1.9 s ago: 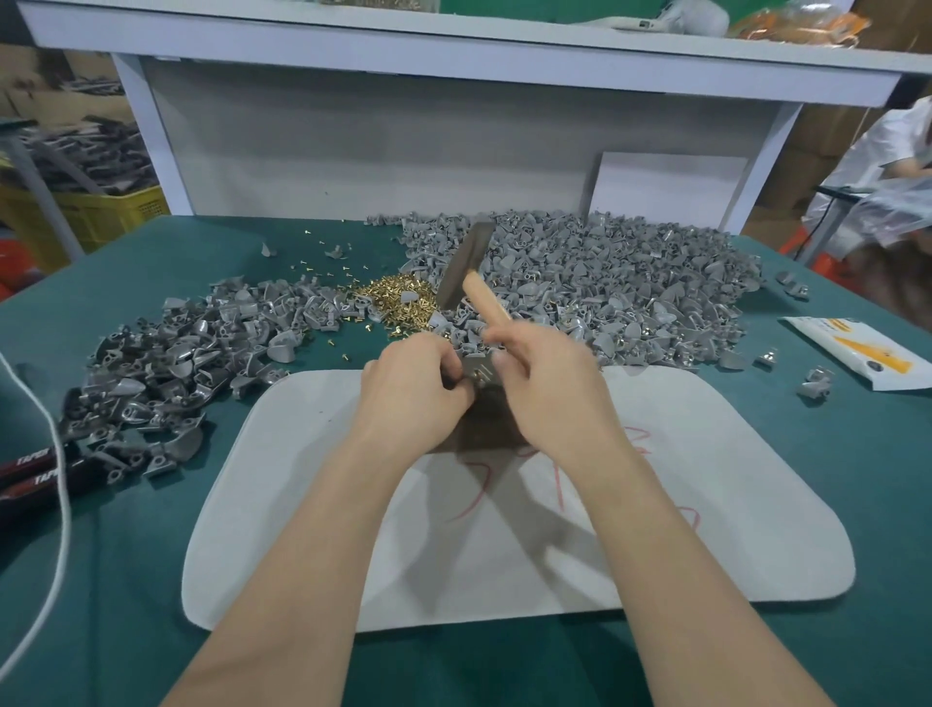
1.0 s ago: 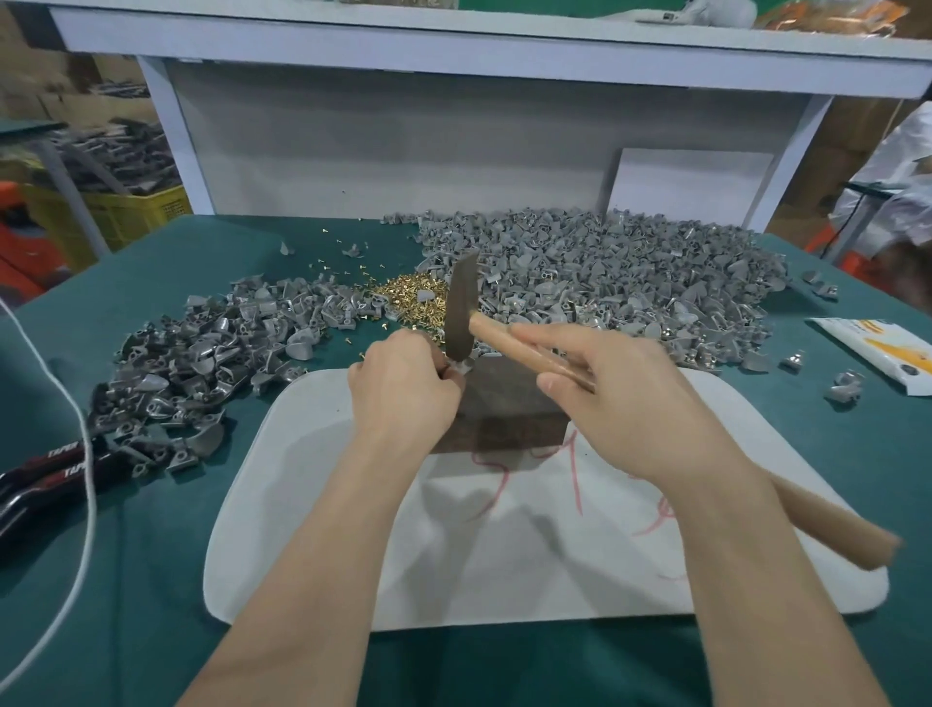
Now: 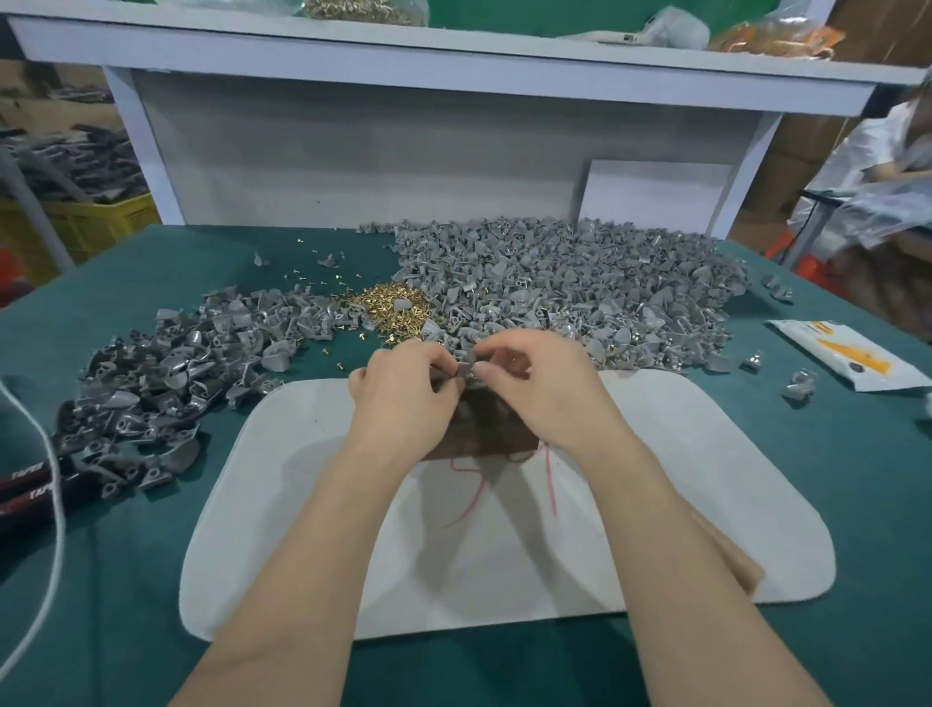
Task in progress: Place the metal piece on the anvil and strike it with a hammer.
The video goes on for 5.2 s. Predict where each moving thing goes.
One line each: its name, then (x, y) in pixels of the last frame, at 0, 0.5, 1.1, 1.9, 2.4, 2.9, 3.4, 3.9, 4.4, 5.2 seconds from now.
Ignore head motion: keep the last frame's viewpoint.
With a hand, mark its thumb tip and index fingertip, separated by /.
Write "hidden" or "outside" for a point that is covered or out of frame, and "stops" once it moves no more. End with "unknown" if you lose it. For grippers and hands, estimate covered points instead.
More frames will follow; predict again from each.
wooden-handled hammer: (717, 542) (717, 542) (717, 542) (717, 542) (717, 542) (717, 542) (538, 370) (526, 329) (508, 363) (480, 323)
small grey metal piece: (465, 370) (460, 378) (461, 381) (463, 378) (464, 377) (461, 381) (461, 379) (430, 374) (427, 375) (461, 381)
left hand: (459, 368)/(460, 371) (453, 373)/(454, 375) (450, 374)/(456, 378) (455, 372)/(457, 372) (453, 373)/(456, 375) (447, 374)/(447, 381) (466, 371)/(451, 368) (419, 370)/(420, 376) (419, 371)/(416, 385) (469, 388)/(459, 394)
right hand: (474, 365)/(467, 355) (471, 356)/(474, 363) (474, 363)/(473, 372) (471, 366)/(464, 367) (478, 363)/(469, 370) (553, 354)/(556, 366) (543, 383)/(556, 402) (520, 335)/(500, 278) (502, 361)/(473, 313) (464, 370)/(466, 367)

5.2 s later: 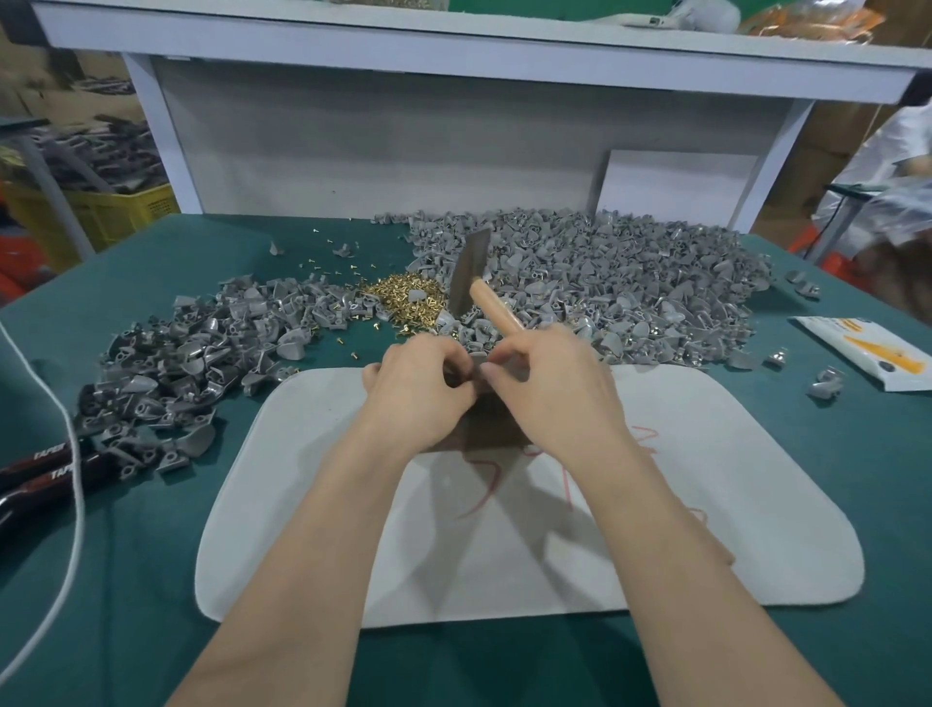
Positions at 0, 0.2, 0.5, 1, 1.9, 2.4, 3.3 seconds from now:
wooden-handled hammer: (498, 312) (490, 317) (491, 317) (492, 315) (493, 318) (535, 336) (537, 358)
small grey metal piece: (476, 372) (477, 369) (479, 370) (481, 369) (482, 369) (454, 366) (452, 369)
left hand: (484, 379)/(475, 385) (481, 376)/(472, 385) (482, 372)/(472, 380) (475, 371)/(466, 383) (479, 370)/(467, 381) (443, 361)/(439, 368) (441, 362)/(434, 376)
right hand: (480, 361)/(481, 358) (479, 359)/(480, 361) (489, 351)/(481, 331) (492, 354)/(484, 327) (488, 361)/(482, 351) (525, 341)/(504, 291) (525, 362)/(496, 310)

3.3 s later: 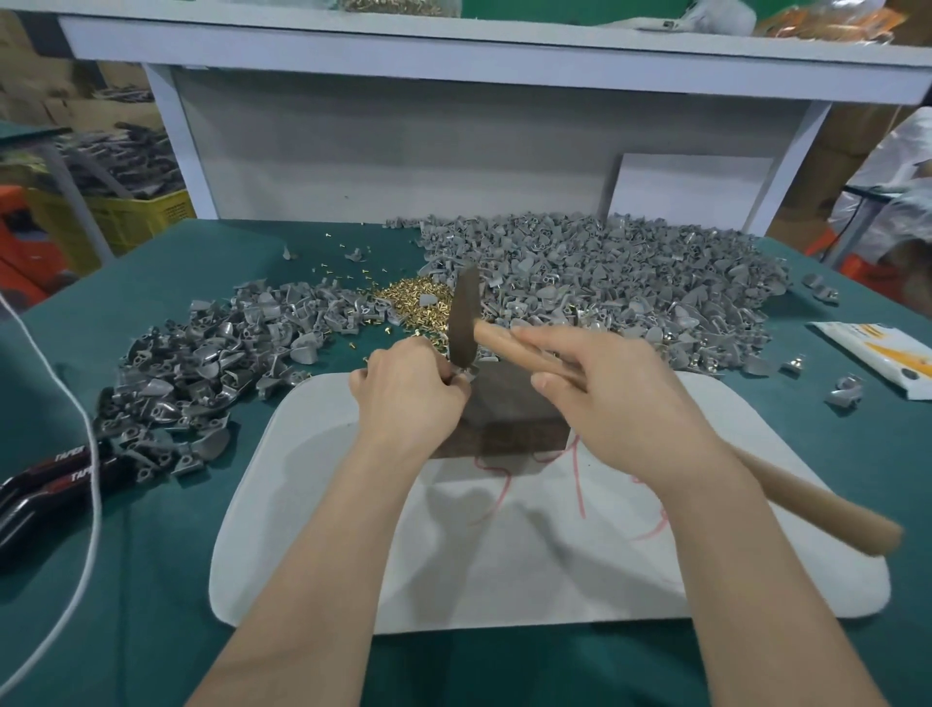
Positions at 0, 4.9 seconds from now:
wooden-handled hammer: (550, 366) (735, 540)
left hand: (453, 368)/(446, 381) (327, 250)/(322, 229)
right hand: (538, 368)/(509, 317) (385, 257)/(380, 257)

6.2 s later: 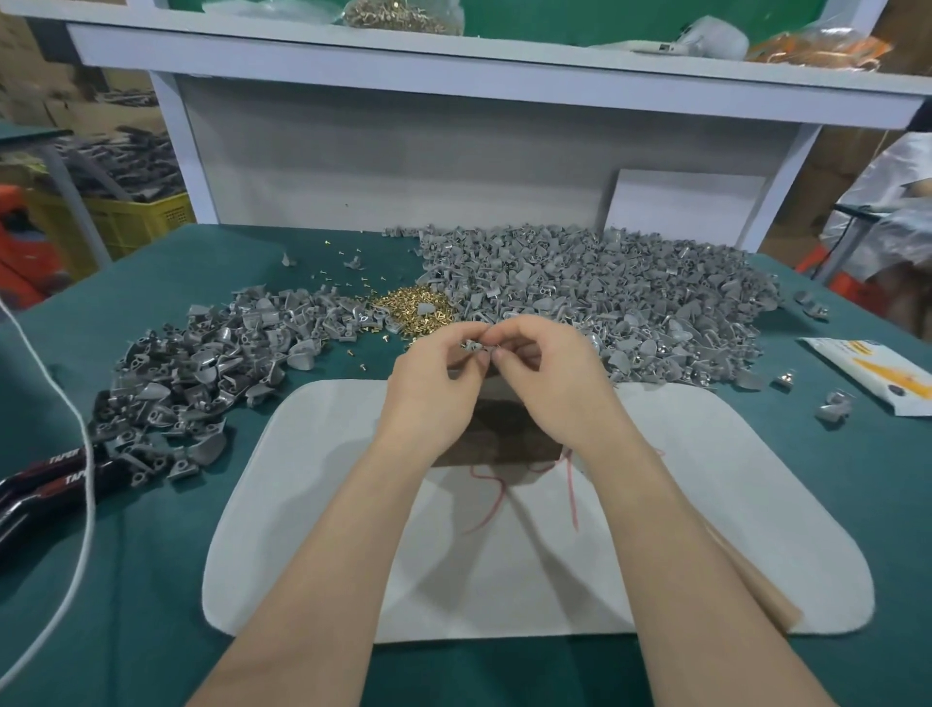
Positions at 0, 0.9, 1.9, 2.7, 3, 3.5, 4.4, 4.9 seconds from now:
small grey metal piece: (475, 348) (476, 374) (477, 361) (474, 374) (479, 387) stops
left hand: (482, 353)/(500, 329) (471, 381)/(472, 376) (485, 354)/(494, 347) (478, 375)/(473, 357) (468, 388)/(474, 385) (466, 384)/(473, 387) (471, 384)/(473, 387) (460, 386)/(470, 386)
right hand: (498, 353)/(479, 342) (496, 370)/(476, 358) (489, 353)/(496, 333) (494, 359)/(491, 362) (487, 377)/(482, 376) (484, 378)/(480, 379) (485, 377)/(480, 381) (492, 361)/(476, 362)

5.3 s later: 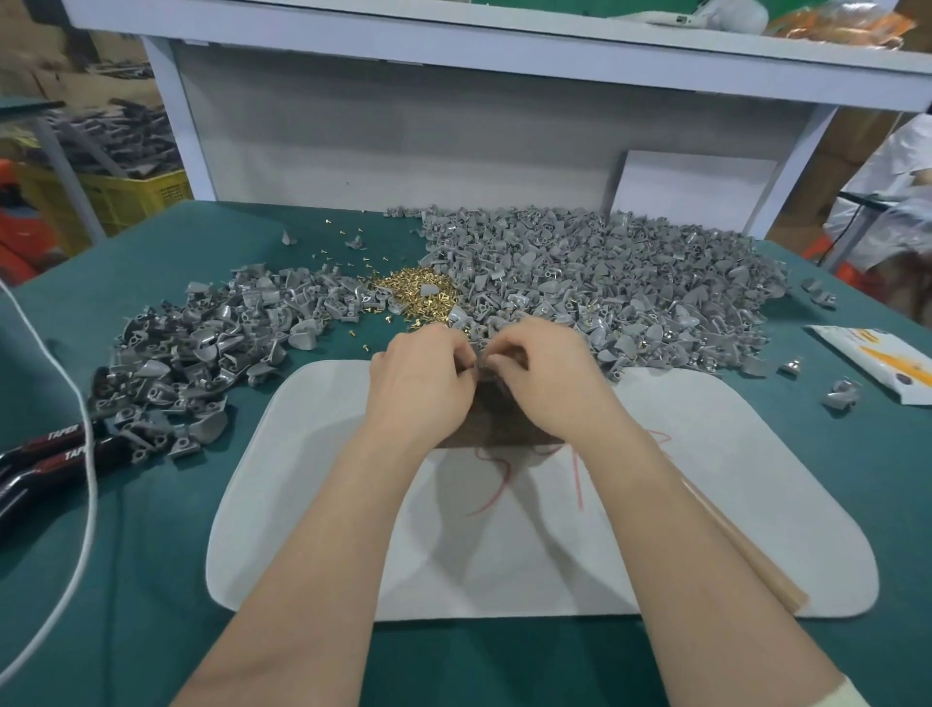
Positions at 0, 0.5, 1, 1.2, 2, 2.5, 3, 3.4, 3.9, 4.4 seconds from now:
wooden-handled hammer: (711, 510) (711, 510) (711, 510) (711, 510) (711, 510) (711, 510) (711, 510) (711, 510) (572, 366) (585, 312)
right hand: (496, 350)/(482, 355) (489, 358)/(481, 359) (491, 353)/(489, 354) (491, 353)/(489, 358) (494, 349)/(483, 358) (488, 354)/(481, 358) (488, 351)/(481, 353) (489, 349)/(484, 353) (566, 382)/(586, 413) (566, 324)/(539, 271)

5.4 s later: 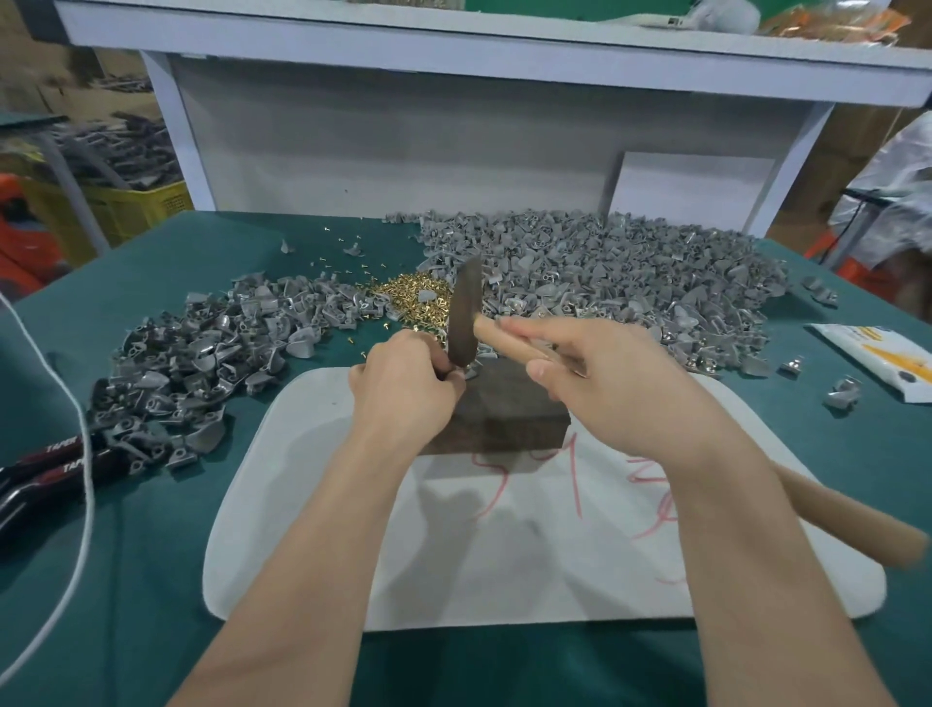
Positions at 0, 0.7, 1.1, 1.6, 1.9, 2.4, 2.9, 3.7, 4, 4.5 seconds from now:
wooden-handled hammer: (539, 357) (541, 314) (515, 318) (503, 325) (550, 317) (546, 358) (559, 352) (785, 589) stops
small grey metal piece: (466, 370) (469, 367) (488, 372) (490, 372) (480, 370) (472, 372) (470, 368) (486, 358) (521, 269) hidden
left hand: (457, 367)/(455, 376) (457, 367)/(456, 373) (480, 374)/(476, 383) (490, 378)/(487, 384) (462, 369)/(462, 374) (459, 367)/(458, 382) (459, 367)/(457, 376) (488, 353)/(490, 351) (350, 298)/(347, 276) (228, 317)/(209, 298)
right hand: (525, 357)/(485, 314) (558, 336)/(510, 292) (491, 372)/(491, 371) (496, 365)/(492, 369) (549, 340)/(524, 285) (539, 361)/(499, 318) (550, 349)/(519, 311) (482, 347)/(475, 349) (508, 281)/(523, 246) (303, 349)/(294, 350)

